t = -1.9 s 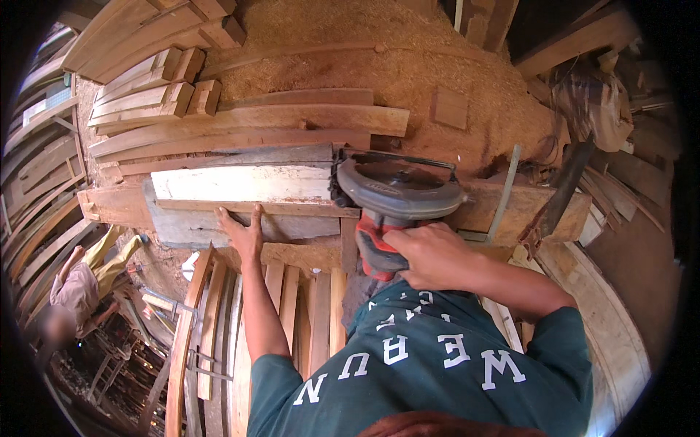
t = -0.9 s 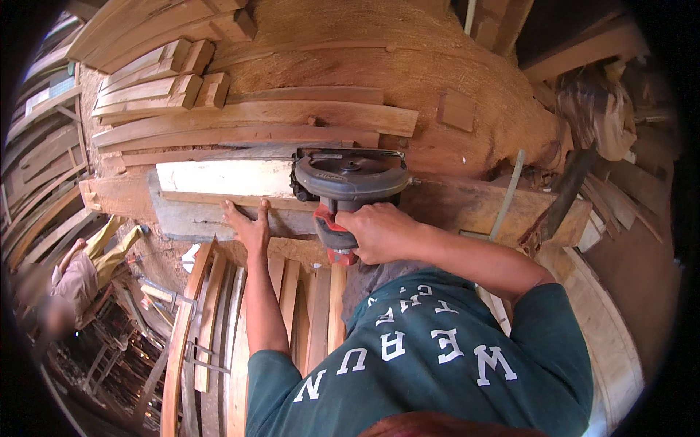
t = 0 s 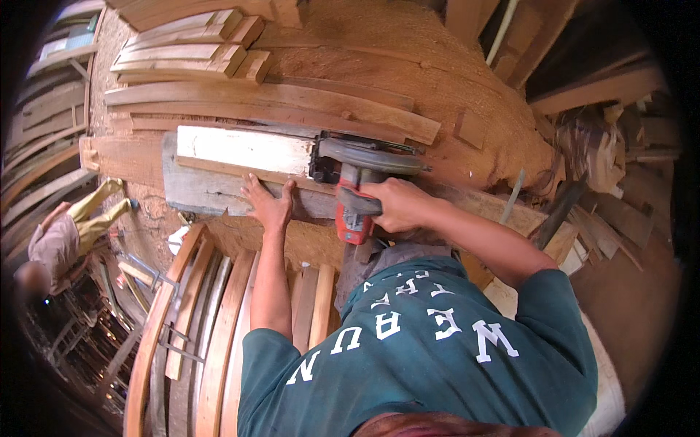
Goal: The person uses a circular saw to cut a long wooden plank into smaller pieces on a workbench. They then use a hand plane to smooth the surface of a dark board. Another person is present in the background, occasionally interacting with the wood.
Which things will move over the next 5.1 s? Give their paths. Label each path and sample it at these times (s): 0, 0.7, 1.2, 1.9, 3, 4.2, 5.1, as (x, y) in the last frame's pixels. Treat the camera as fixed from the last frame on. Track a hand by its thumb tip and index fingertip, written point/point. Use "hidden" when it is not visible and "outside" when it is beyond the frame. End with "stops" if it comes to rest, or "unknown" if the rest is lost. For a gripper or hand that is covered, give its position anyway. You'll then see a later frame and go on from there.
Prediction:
red and grey circular saw: (361, 177) (327, 166) (515, 238) (493, 353) (462, 283) (465, 252) hidden
white painted wooden plank: (262, 154) (248, 153) (287, 157) (432, 152) (412, 142) (389, 142) (503, 119)
left hand: (292, 183)/(250, 176) (294, 180)/(252, 172) (309, 190)/(317, 174) (420, 214)/(431, 207) (398, 214)/(416, 186) (381, 217)/(390, 183) (300, 284)/(290, 273)
right hand: (374, 220)/(362, 199) (342, 200)/(328, 180) (497, 279)/(515, 264) (488, 374)/(495, 372) (452, 284)/(458, 277) (448, 242)/(451, 238) (397, 222)/(405, 204)

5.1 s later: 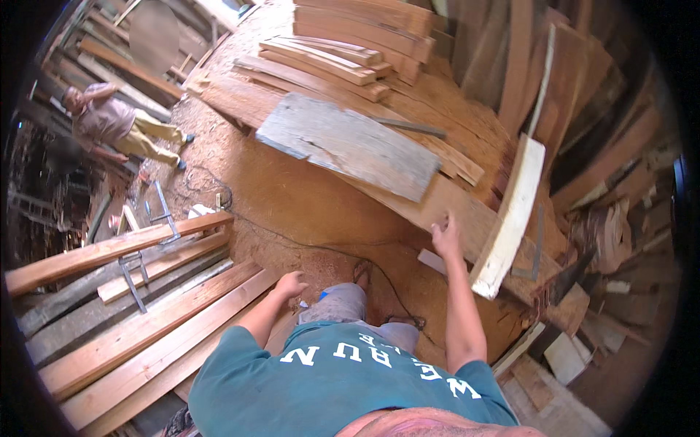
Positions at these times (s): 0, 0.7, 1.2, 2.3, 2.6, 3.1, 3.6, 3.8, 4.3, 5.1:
wide dark grey notched board: (348, 145) (331, 145) (321, 133) (205, 115) (187, 109) (193, 91) (192, 79) (194, 78) (187, 76) (180, 85)
left hand: (309, 285)/(303, 273) (302, 191)/(304, 198) (303, 158)/(307, 163) (232, 145)/(235, 142) (208, 134)/(213, 131) (216, 111)/(220, 120) (219, 129)/(220, 139) (211, 163)/(211, 171) (191, 177)/(193, 182) (191, 174)/(199, 182)
right hand: (436, 227)/(446, 214) (430, 168)/(445, 155) (416, 166)/(425, 157) (273, 144)/(289, 137) (248, 132)/(261, 129) (238, 94)/(254, 97) (234, 112)/(240, 97) (229, 117)/(237, 101) (207, 115)/(214, 101) (210, 109)/(213, 98)

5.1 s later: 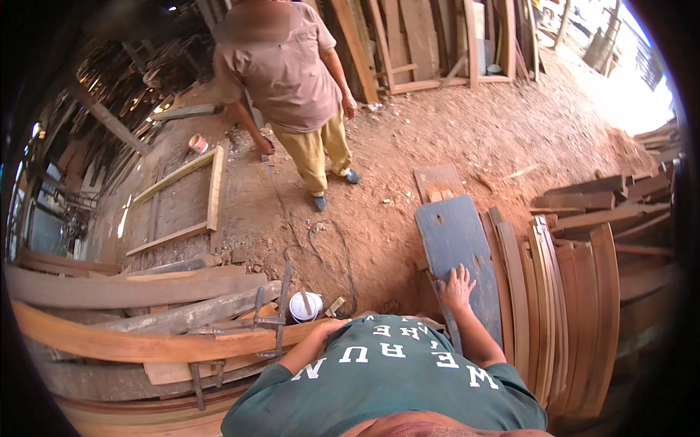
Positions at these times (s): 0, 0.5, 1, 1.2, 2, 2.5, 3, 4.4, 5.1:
wide dark grey notched board: (459, 262) (485, 261) (485, 261) (485, 261) (485, 261) (485, 261) (485, 261) (489, 248) (508, 233)
left hand: (352, 318)/(353, 328) (330, 330)/(326, 330) (325, 320)/(322, 315) (335, 302)/(331, 298) (343, 317)/(341, 319) (358, 330)/(356, 334) (359, 339)/(356, 343) (376, 283)/(372, 286) (368, 301)/(365, 298)
right hand: (441, 281)/(455, 266) (442, 227)/(443, 227) (479, 295)/(480, 293) (495, 329)/(498, 328) (519, 352)/(524, 352) (487, 356)/(492, 352) (474, 359)/(479, 353) (502, 301)/(517, 298) (515, 288)/(534, 277)

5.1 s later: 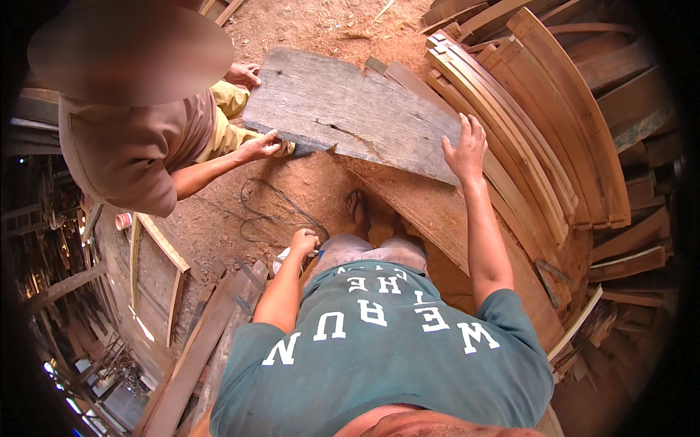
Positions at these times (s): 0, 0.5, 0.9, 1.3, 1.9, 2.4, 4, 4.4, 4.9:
wide dark grey notched board: (355, 115) (352, 115) (344, 122) (342, 133) (336, 133) (339, 134) (354, 139) stops
left hand: (318, 236)/(315, 233) (314, 236)/(313, 231) (310, 241)/(308, 238) (316, 219)/(314, 215) (301, 288)/(300, 286) (305, 273)/(304, 270) (277, 357)/(288, 367) (238, 397)/(230, 429) (261, 396)/(235, 434)
right hand: (447, 139)/(464, 115) (423, 149)/(436, 128) (430, 163)/(445, 139) (379, 156)/(382, 136) (325, 140)/(324, 124) (320, 141)/(322, 126) (405, 245)/(409, 241) stops

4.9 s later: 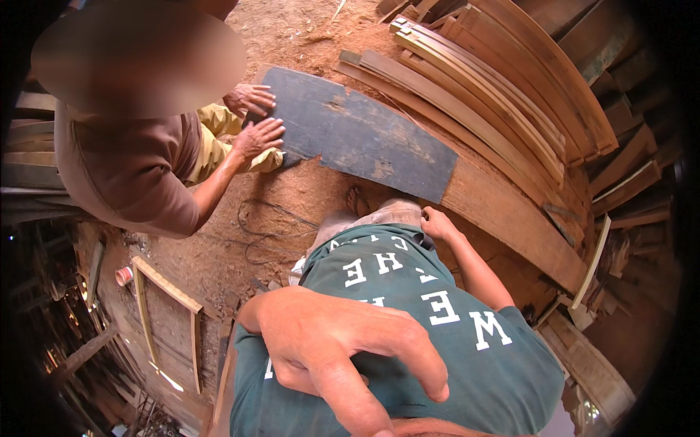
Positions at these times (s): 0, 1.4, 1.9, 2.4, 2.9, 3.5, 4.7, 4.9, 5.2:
orange electric hand planer: hidden hidden (148, 222) (148, 222) (148, 222) (148, 222) (183, 268) (209, 281) (243, 298)
left hand: (371, 381)/outside outside (163, 395)/(121, 403) (188, 269)/(182, 264) (189, 268)/(193, 281) (168, 271)/(165, 274) (148, 271)/(149, 271) (154, 260)/(157, 258) (193, 251)/(197, 239)
right hand: (420, 218)/(423, 213) (362, 171)/(348, 155) (303, 206)/(301, 195) (240, 193)/(250, 208) (197, 197)/(202, 191) (172, 232)/(175, 222) (189, 268)/(194, 267) (210, 275)/(212, 277) (244, 290)/(244, 291)

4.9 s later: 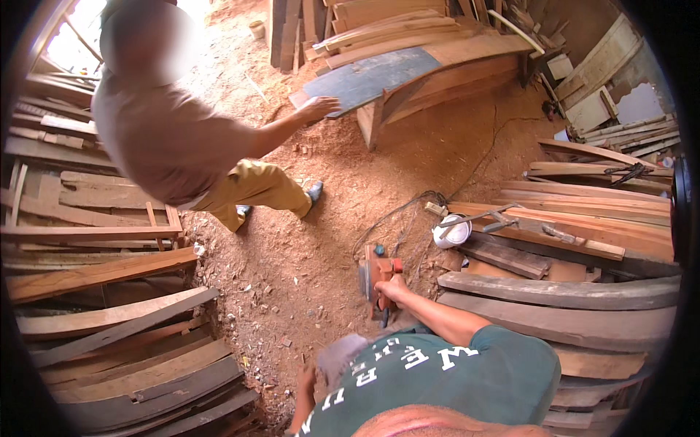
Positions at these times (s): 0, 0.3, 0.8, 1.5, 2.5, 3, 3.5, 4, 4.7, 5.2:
wide dark grey notched board: (370, 79) (370, 79) (370, 79) (370, 79) (375, 80) (380, 84) (388, 95) (381, 105) (385, 87) (385, 87)
orange electric hand planer: (378, 279) (415, 245) (431, 182) (463, 117) (450, 23) (425, 15) (419, 18) (419, 21) (426, 36) (428, 38)
left hand: (313, 368)/(314, 367) (339, 285)/(333, 279) (320, 256)/(317, 257) (366, 169)/(359, 171) (392, 97)/(391, 109) (402, 96)/(394, 110) (407, 106)/(410, 118) (389, 120)/(396, 133) (428, 53)/(418, 52) (422, 88)/(409, 97)
right hand: (374, 288)/(377, 290) (409, 255)/(411, 259) (425, 203)/(425, 206) (471, 130)/(472, 133) (460, 36)/(461, 37) (433, 21)/(433, 21) (421, 21)/(420, 21) (429, 25)/(424, 26) (441, 47)/(437, 47) (442, 44)/(437, 44)

